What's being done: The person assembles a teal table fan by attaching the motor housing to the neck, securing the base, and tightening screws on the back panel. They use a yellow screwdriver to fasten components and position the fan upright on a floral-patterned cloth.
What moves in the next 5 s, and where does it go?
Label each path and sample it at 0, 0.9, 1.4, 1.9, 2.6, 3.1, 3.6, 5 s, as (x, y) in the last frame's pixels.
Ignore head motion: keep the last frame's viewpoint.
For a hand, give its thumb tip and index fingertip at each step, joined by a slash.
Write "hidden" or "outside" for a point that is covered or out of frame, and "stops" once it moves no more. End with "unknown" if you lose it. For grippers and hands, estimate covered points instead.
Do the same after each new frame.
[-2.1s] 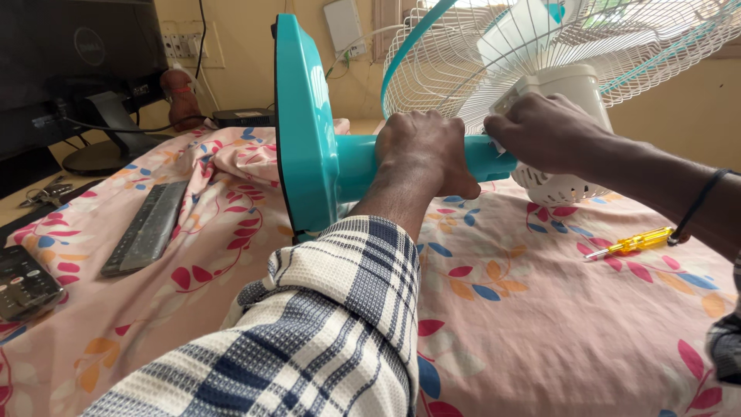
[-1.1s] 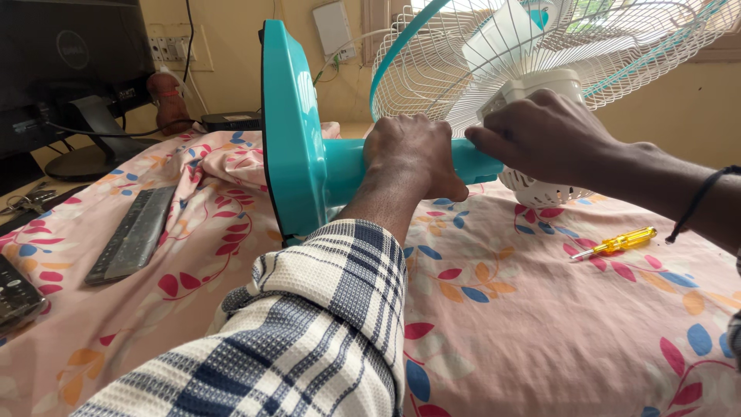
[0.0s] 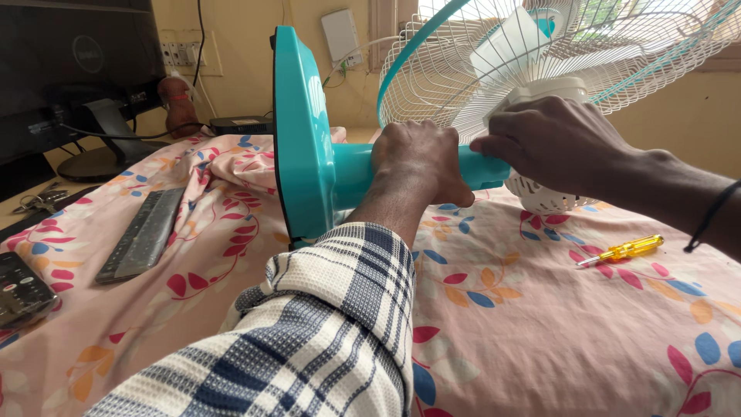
right hand: (474, 148)/(490, 142) (521, 137)/(503, 114) (506, 163)/(479, 137) (489, 158)/(506, 143) (471, 133)/(503, 158) (475, 140)/(517, 176) (471, 134)/(509, 167) (470, 132)/(505, 165)

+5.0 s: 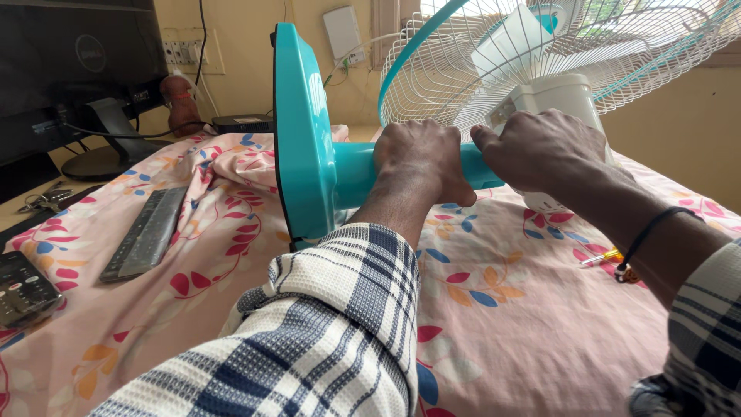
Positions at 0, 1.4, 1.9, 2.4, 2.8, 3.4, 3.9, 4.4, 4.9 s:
right hand: (474, 130)/(509, 164) (480, 132)/(511, 172) (477, 132)/(520, 181) (501, 143)/(469, 111) (514, 167)/(474, 144) (512, 168)/(475, 145) (519, 176)/(465, 146) (519, 160)/(471, 139) (522, 153)/(478, 136)

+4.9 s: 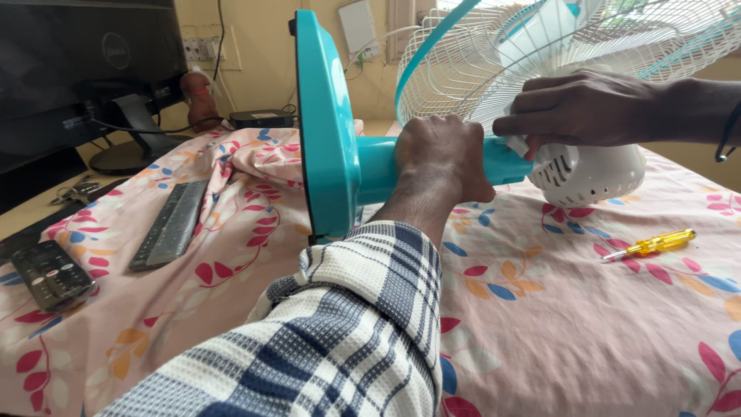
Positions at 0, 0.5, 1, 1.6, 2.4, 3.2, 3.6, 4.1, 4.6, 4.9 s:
right hand: (543, 146)/(497, 129) (542, 149)/(533, 114) (572, 137)/(540, 103) (539, 152)/(488, 134) (539, 158)/(488, 133) (574, 151)/(623, 102) (567, 147)/(618, 102) (571, 152)/(635, 109) (524, 172)/(492, 128) (528, 149)/(492, 121)

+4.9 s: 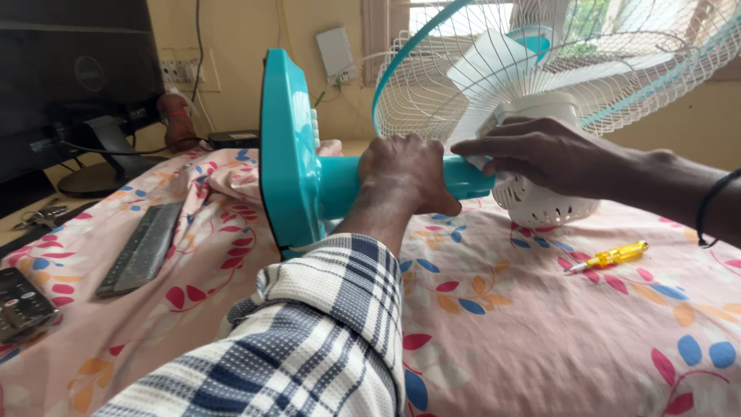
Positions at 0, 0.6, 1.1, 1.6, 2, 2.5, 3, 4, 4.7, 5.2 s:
teal and white table fan: (465, 174) (465, 172) (464, 170) (458, 172) (451, 175) (453, 172) (446, 176) stops
left hand: (446, 217)/(427, 169) (469, 211)/(430, 169) (470, 184)/(432, 161) (439, 154)/(414, 127) (364, 122)/(346, 109) (324, 176)/(294, 170) (329, 187)/(300, 170) (447, 223)/(411, 180) (453, 226)/(417, 179) (453, 228)/(416, 181)
right hand: (490, 170)/(456, 144) (539, 158)/(539, 129) (544, 188)/(591, 154) (532, 207)/(570, 180) (533, 206)/(559, 187) (531, 198)/(597, 152) (447, 139)/(489, 173) (456, 147)/(492, 180) (462, 150)/(488, 184) (458, 155)/(495, 195)

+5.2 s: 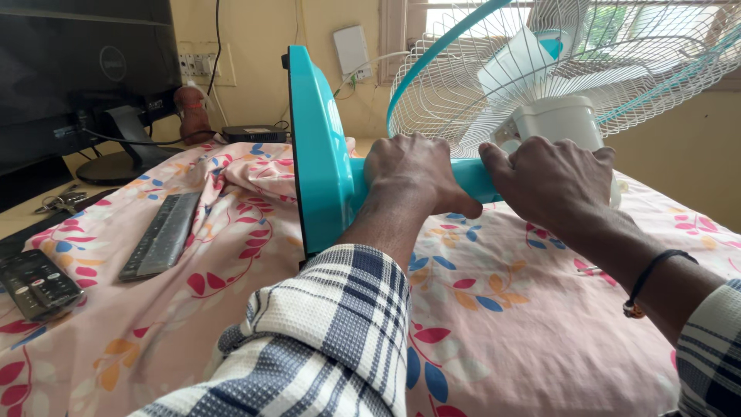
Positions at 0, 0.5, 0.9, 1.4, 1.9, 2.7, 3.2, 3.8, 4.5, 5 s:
teal and white table fan: (472, 176) (474, 177) (474, 176) (483, 180) (484, 179) (481, 179) (467, 158) (471, 170) stops
left hand: (474, 224)/(437, 176) (471, 225)/(437, 180) (473, 222)/(438, 177) (470, 224)/(435, 168) (473, 228)/(432, 183) (464, 225)/(440, 176) (448, 202)/(426, 159) (448, 208)/(428, 170) stops
right hand: (483, 150)/(518, 193) (486, 148)/(521, 185) (486, 148)/(517, 185) (625, 170)/(664, 171) (558, 198)/(586, 181) (550, 205)/(582, 183) (551, 179)/(601, 152) (550, 193)/(588, 172) (573, 238)/(569, 234) (572, 250)/(566, 239)

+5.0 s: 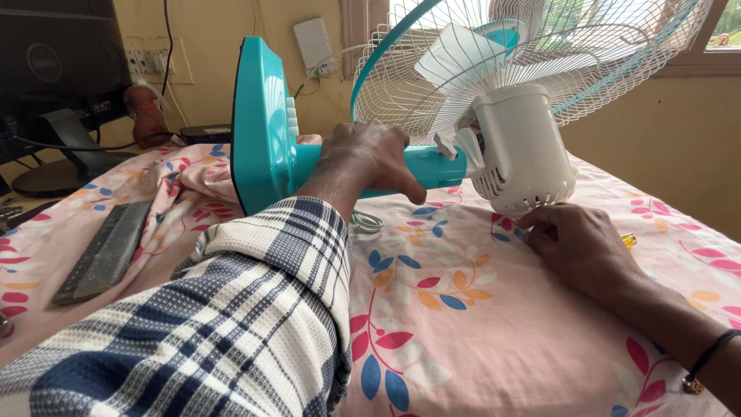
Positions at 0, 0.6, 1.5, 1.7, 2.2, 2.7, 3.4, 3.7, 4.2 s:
teal and white table fan: (437, 163) (431, 157) (436, 161) (437, 155) (437, 124) (439, 146) (467, 158) (467, 159) (467, 150)
left hand: (414, 205)/(394, 167) (426, 190)/(407, 135) (322, 181)/(269, 187) (382, 175)/(314, 172) (481, 149)/(424, 112) (504, 224)/(485, 174) (300, 81)/(284, 90) (338, 65)/(341, 112) (350, 68)/(376, 127)
right hand: (532, 235)/(526, 225) (529, 176)/(544, 174) (515, 156)/(525, 168) (528, 141)/(534, 147) (526, 139)/(530, 150) (570, 86)/(543, 107) (614, 97)/(589, 120) (615, 91)/(586, 119) (605, 77)/(584, 102)

